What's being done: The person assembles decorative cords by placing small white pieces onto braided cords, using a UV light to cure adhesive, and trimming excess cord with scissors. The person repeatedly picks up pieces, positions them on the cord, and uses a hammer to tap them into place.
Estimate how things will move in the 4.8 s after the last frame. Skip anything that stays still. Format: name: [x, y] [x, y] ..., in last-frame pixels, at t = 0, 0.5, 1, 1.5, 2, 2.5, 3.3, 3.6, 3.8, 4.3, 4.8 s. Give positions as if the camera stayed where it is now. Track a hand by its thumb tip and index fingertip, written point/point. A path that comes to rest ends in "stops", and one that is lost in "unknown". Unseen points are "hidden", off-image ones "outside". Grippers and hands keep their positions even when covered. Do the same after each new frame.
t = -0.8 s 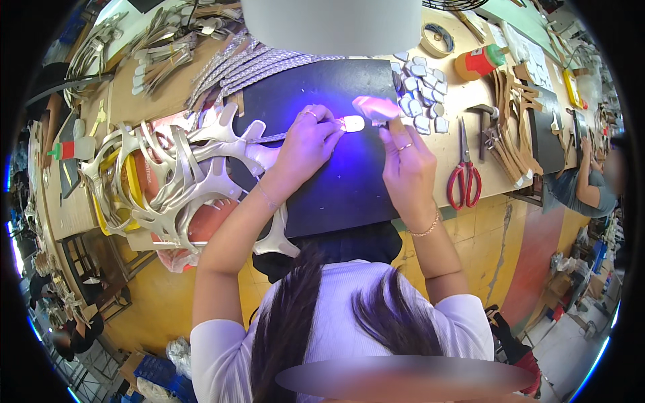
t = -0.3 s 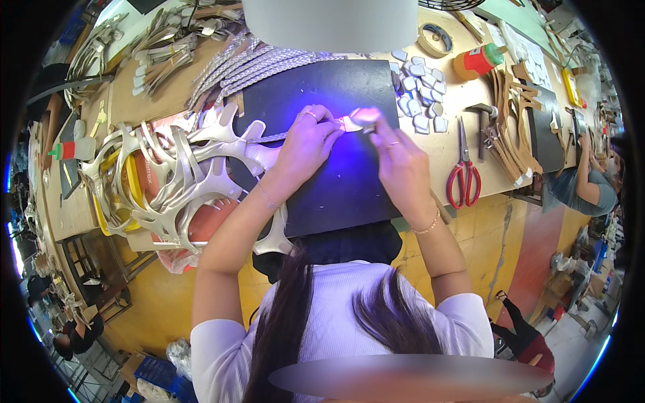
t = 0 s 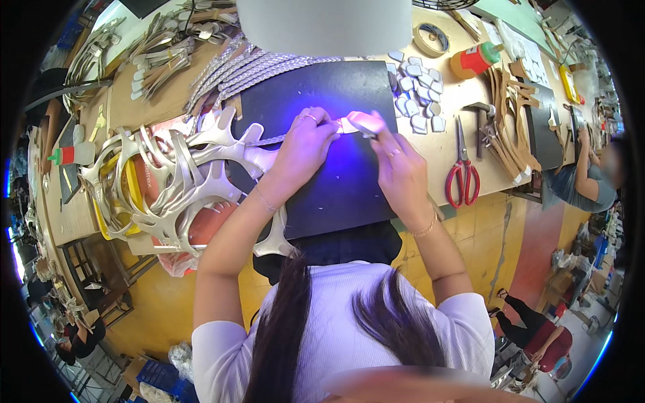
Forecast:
hammer with white-wrapped head and wooden handle: [372, 127] [370, 119] [361, 114] [409, 146] [396, 151] [415, 139] [356, 149] [336, 156] [361, 152] [344, 158] [328, 161]
metallic sandal upper with braided cord: [262, 159] [261, 158] [263, 159] [275, 161] [264, 159] [262, 148] [324, 239] [330, 239] [332, 239] [331, 236] [331, 233]
left hand: [337, 136]/[335, 127] [334, 138]/[336, 131] [331, 142]/[333, 128] [273, 154]/[263, 128] [301, 151]/[302, 136] [237, 120]/[239, 99] [335, 185]/[343, 194] [341, 204]/[351, 214] [342, 205]/[354, 216] [338, 202]/[351, 215] [338, 200]/[350, 213]
right hand: [371, 146]/[374, 115] [370, 137]/[368, 106] [368, 119]/[363, 97] [408, 157]/[406, 142] [397, 161]/[394, 145] [414, 153]/[415, 136] [357, 165]/[350, 136] [352, 168]/[338, 142] [348, 170]/[338, 138] [352, 171]/[343, 141] [339, 168]/[329, 141]

